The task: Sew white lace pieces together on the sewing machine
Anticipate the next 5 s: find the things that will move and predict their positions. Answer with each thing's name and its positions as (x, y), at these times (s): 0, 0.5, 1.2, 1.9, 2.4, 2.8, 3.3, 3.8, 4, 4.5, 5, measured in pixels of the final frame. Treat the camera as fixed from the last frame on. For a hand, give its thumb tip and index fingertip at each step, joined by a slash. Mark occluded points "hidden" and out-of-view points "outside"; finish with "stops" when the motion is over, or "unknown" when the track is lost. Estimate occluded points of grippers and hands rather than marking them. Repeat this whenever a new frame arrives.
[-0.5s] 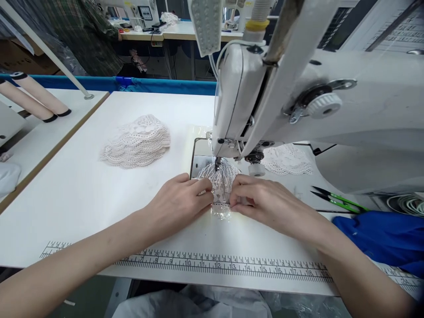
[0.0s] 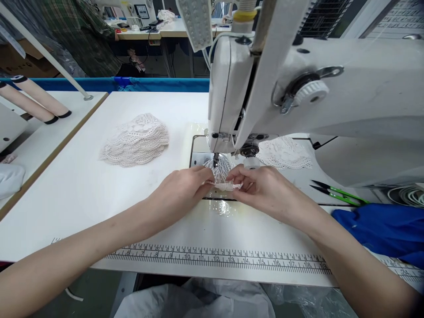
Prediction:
white lace piece: (221, 175) (222, 168) (220, 177) (220, 171) (219, 167) (219, 167) (218, 167) (217, 160) (216, 159) (212, 154) (208, 149)
left hand: (209, 184)/(208, 191) (216, 174)/(202, 184) (210, 194)/(220, 187) (209, 183)/(222, 176) (211, 174)/(217, 175) (212, 176)/(215, 182) (215, 195)/(220, 181) (214, 185)/(219, 171) (214, 188)/(217, 175) (214, 187)/(215, 171) (216, 184)/(216, 167)
right hand: (231, 186)/(227, 183) (235, 169)/(236, 181) (234, 187)/(225, 196) (232, 179)/(223, 182) (226, 171)/(221, 172) (225, 173)/(220, 174) (227, 179)/(222, 182) (226, 173)/(221, 171) (222, 180)/(220, 173) (223, 179)/(221, 173) (222, 176)/(219, 170)

